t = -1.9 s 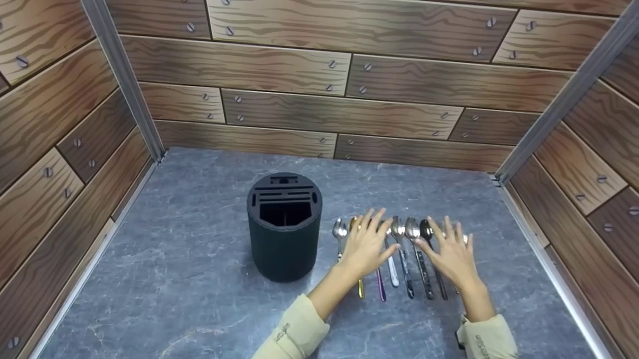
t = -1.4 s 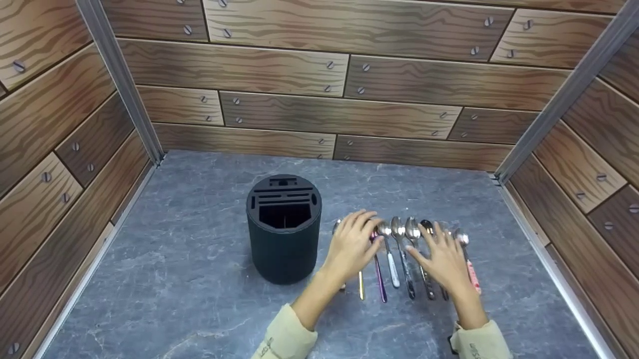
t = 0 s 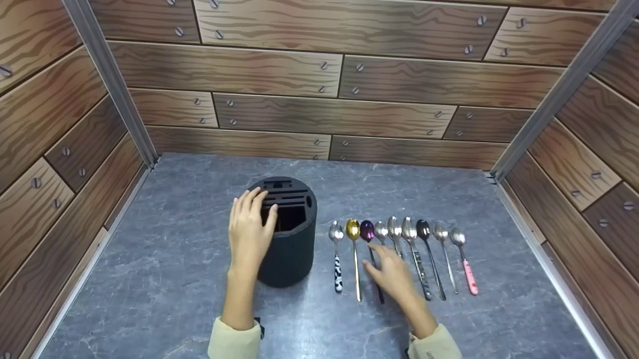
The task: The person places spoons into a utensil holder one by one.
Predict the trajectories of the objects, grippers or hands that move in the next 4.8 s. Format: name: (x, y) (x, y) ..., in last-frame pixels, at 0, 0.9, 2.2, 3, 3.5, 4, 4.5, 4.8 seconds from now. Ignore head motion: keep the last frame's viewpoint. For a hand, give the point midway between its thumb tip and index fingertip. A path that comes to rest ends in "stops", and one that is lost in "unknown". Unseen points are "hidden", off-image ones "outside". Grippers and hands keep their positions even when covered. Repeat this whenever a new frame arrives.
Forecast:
left hand: (282, 203) (284, 211) (282, 210) (292, 220) stops
right hand: (374, 255) (353, 260) (348, 267) stops

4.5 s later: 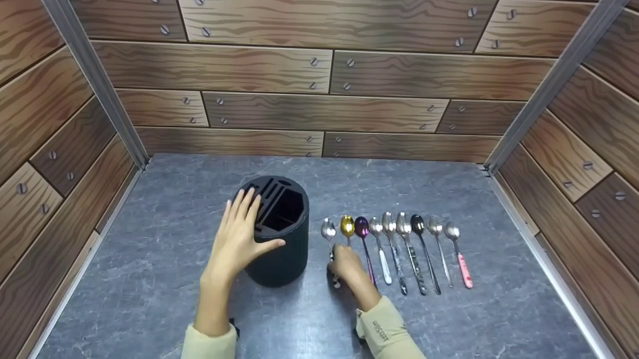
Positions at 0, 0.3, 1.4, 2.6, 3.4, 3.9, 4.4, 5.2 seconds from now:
spoon with black-and-white cow-print handle: (332, 254) (333, 254) (336, 256) (337, 256) (335, 246) (339, 239) (341, 228) (345, 217)
right hand: (344, 264) (344, 262) (346, 265) (346, 263) (344, 252) (348, 249) (350, 240) (352, 230)

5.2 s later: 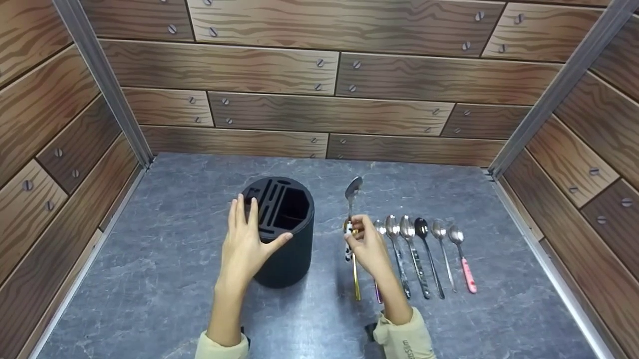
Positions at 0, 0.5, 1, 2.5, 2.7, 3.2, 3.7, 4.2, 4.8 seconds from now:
spoon with black-and-white cow-print handle: (349, 219) (353, 212) (352, 201) (329, 175) (324, 178) (314, 186) (310, 190) (292, 221) (292, 221)
right hand: (356, 232) (357, 224) (355, 214) (328, 189) (324, 191) (318, 198) (316, 202) (322, 207) (337, 212)

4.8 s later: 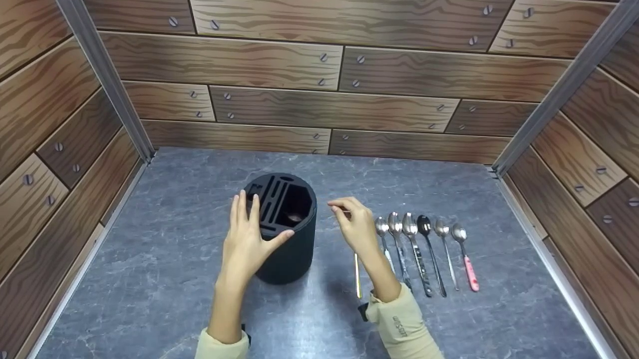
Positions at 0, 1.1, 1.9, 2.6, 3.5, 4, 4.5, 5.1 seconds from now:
gold spoon: (356, 258) (356, 258) (356, 258) (356, 258) (362, 250) (364, 250) (362, 248) (360, 242)
right hand: (339, 209) (358, 230) (364, 241) (364, 250) (364, 257) (366, 259) (365, 256) (365, 253)

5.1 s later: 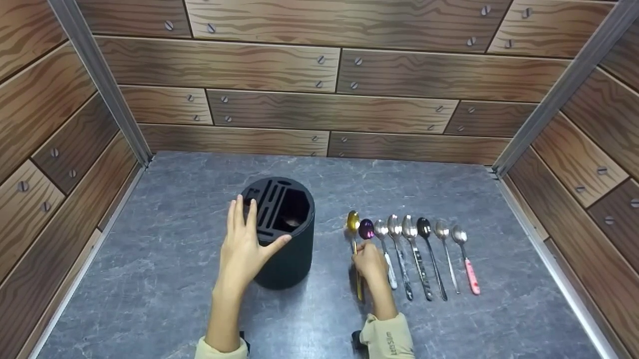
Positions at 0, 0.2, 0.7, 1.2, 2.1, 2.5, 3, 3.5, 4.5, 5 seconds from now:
gold spoon: (355, 253) (356, 252) (358, 245) (361, 241) (365, 232) (368, 228) (373, 223) (374, 218) (376, 206) (374, 192)
right hand: (365, 256) (365, 255) (367, 250) (369, 246) (373, 236) (375, 234) (378, 230) (379, 225) (380, 215) (376, 202)

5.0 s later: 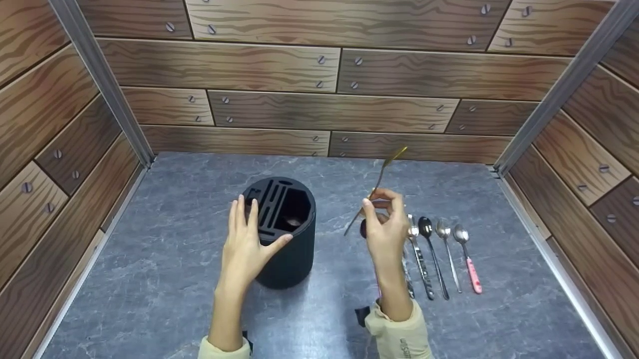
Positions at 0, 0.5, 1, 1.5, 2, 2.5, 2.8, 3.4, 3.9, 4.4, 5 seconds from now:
gold spoon: (374, 190) (356, 181) (339, 182) (327, 186) (314, 202) (306, 198) (307, 217) stops
right hand: (377, 201) (356, 192) (339, 195) (330, 196) (318, 203) (316, 205) (324, 203) (338, 207) (351, 211) (362, 218) (377, 234)

